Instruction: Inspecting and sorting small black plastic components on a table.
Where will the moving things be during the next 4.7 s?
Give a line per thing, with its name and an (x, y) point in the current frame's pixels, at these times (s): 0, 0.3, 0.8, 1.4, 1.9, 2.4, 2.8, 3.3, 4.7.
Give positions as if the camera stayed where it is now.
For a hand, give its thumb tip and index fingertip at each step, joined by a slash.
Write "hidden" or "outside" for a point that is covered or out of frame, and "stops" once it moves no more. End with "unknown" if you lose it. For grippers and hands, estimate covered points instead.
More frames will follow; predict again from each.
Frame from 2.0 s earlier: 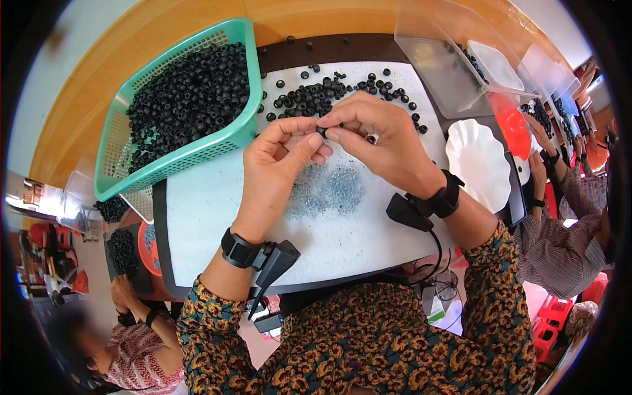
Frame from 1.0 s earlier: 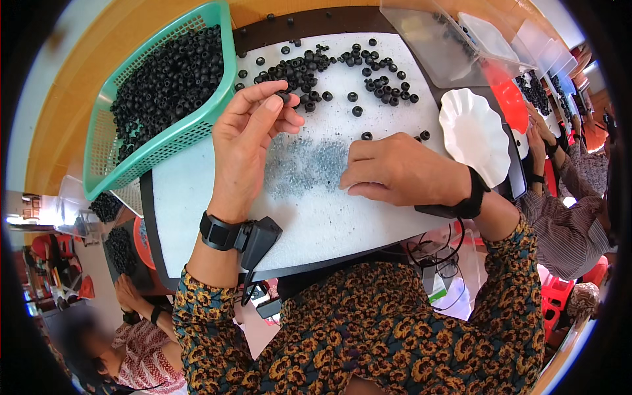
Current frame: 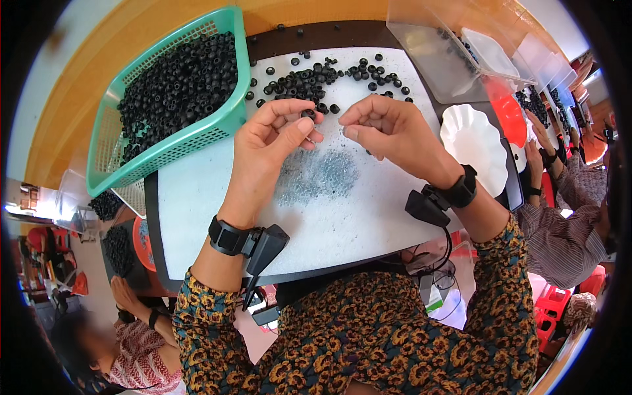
black plastic wheel: (308, 116) (317, 121) (320, 124) (298, 111) (284, 105) (288, 109) (292, 108) (297, 111) (311, 119)
tiny clear plastic ring: (342, 128) (331, 117) hidden hidden hidden hidden hidden hidden hidden
left hand: (306, 123)/(312, 106) (315, 130)/(317, 110) (318, 135)/(320, 115) (299, 120)/(302, 106) (284, 112)/(285, 97) (287, 114)/(290, 101) (293, 115)/(293, 100) (300, 118)/(300, 104) (310, 125)/(313, 111)
right hand: (349, 135)/(345, 129) (345, 119)/(336, 116) (337, 121)/(331, 120) (343, 86)/(339, 84) (345, 109)/(340, 101) (329, 115)/(322, 105) (343, 108)/(335, 104) (346, 94)/(340, 84) (334, 120)/(327, 109)

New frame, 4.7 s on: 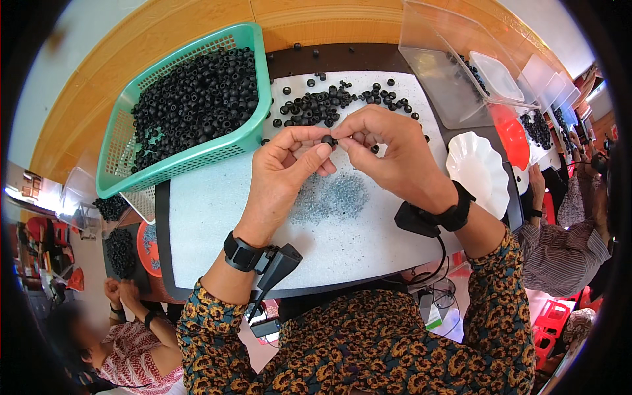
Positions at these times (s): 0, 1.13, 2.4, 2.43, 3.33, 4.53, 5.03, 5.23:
black plastic wheel: hidden hidden hidden hidden (344, 140) (311, 128) stops
left hand: (327, 149)/(329, 135) (330, 153)/(338, 141) (333, 162)/(342, 141) (332, 161)/(341, 139) (302, 131)/(306, 114) (311, 135)/(317, 124) (304, 131)/(305, 112) (307, 131)/(309, 114)
right hand: (349, 145)/(343, 134) (349, 151)/(344, 142) (346, 144)/(339, 162) (345, 143)/(339, 162) (351, 139)/(349, 133) (341, 157)/(340, 154) (356, 159)/(350, 159) (353, 170)/(345, 167)

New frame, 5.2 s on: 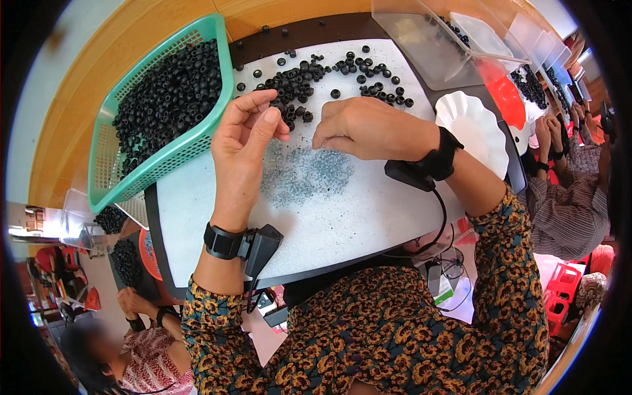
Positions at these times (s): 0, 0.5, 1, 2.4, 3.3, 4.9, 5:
black plastic wheel: (275, 105) (279, 107) (294, 116) (283, 112) (347, 207) (297, 144) (296, 143)
small black plastic pin: hidden hidden hidden (313, 77) hidden (304, 91) (301, 95)
left hand: (274, 111)/(276, 93) (279, 114)/(284, 97) (294, 124)/(293, 109) (281, 121)/(282, 105) (343, 215)/(350, 202) (293, 151)/(298, 137) (293, 148)/(296, 135)
right hand: (333, 145)/(324, 142) (344, 133)/(343, 127) (338, 113)/(340, 106) (330, 79)/(324, 73) (341, 103)/(346, 97) (314, 87)/(296, 90) (313, 85)/(292, 87)

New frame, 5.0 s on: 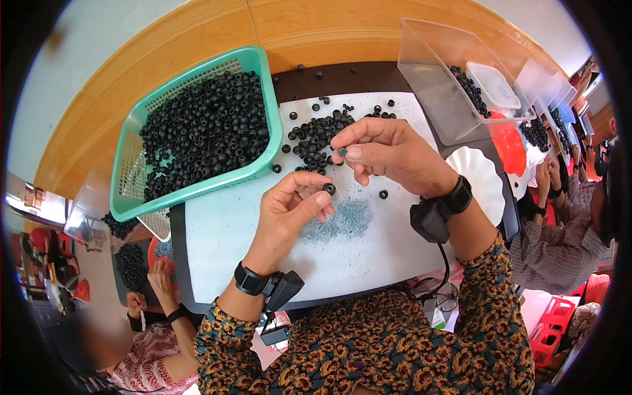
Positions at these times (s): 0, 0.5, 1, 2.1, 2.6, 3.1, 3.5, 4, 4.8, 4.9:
black plastic wheel: (329, 189) (329, 188) (329, 188) (332, 189) (333, 192) (337, 204) (453, 60) hidden hidden hidden
black plastic wheel: hidden hidden hidden hidden hidden hidden hidden hidden (356, 129) (349, 149)
small black plastic pin: (342, 152) (338, 164) (336, 157) (336, 187) hidden hidden hidden hidden hidden hidden
left hand: (326, 194)/(329, 181) (326, 196)/(328, 181) (328, 196)/(330, 180) (330, 195)/(333, 180) (333, 204)/(335, 184) (338, 213)/(348, 193) (320, 191)/(311, 153) (322, 191)/(318, 158) (323, 192)/(324, 167) (325, 193)/(327, 168)
right hand: (354, 147)/(334, 143) (350, 159)/(332, 159) (346, 155)/(337, 153) (349, 191)/(346, 181) (347, 187)/(345, 184) (346, 202)/(340, 213) (469, 64)/(443, 68) (379, 110)/(379, 108) (362, 130)/(356, 121) (357, 146)/(344, 132)

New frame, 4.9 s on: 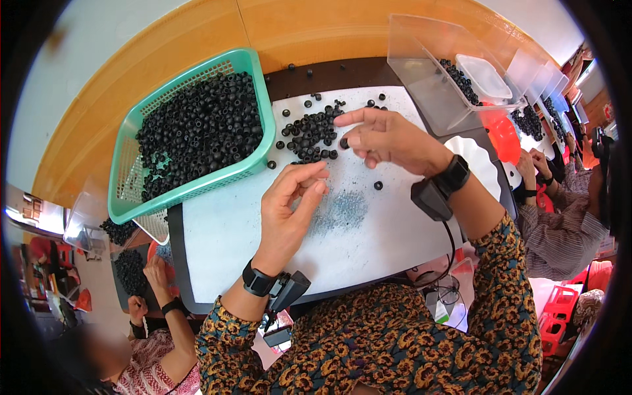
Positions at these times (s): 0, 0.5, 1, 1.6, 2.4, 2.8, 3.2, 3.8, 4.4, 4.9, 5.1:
black plastic wheel: (344, 143) (327, 179) (335, 185) (332, 198) (315, 171) (301, 168) (309, 172) (317, 176) stops
left hand: (322, 187)/(323, 163) (326, 189)/(328, 171) (331, 193)/(329, 185) (330, 205)/(323, 200) (314, 183)/(311, 165) (302, 176)/(301, 159) (311, 179)/(309, 162) (318, 185)/(318, 166) stops
right hand: (351, 139)/(338, 127) (336, 175)/(328, 158) (340, 184)/(339, 180) (342, 195)/(337, 193) (329, 173)/(323, 170) (378, 202)/(378, 200) (378, 205)/(379, 204) (378, 205)/(381, 202) (376, 208)/(376, 205) (375, 207)/(376, 204) (370, 209)/(370, 204)

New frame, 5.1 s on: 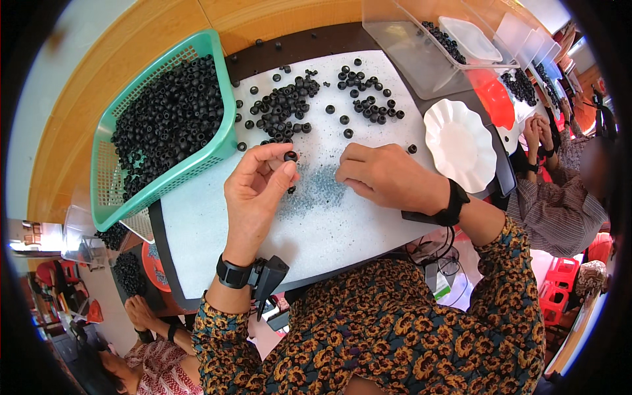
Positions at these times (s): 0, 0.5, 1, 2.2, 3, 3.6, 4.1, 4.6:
black plastic wheel: (290, 157) (304, 164) (294, 162) (269, 147) (289, 156) (293, 162) (304, 175) hidden
small black plastic pin: (291, 190) (291, 190) (291, 190) hidden (292, 155) hidden hidden hidden
left hand: (292, 166)/(289, 147) (302, 173)/(302, 155) (294, 172)/(298, 154) (268, 156)/(269, 136) (288, 163)/(291, 144) (295, 173)/(296, 151) (306, 185)/(313, 160) (298, 174)/(287, 132)
right hand: (352, 185)/(351, 180) (336, 162)/(330, 156) (303, 159)/(309, 153) (317, 180)/(308, 175) (305, 153)/(295, 145) (307, 160)/(300, 149) (312, 171)/(298, 177) (468, 1)/outside

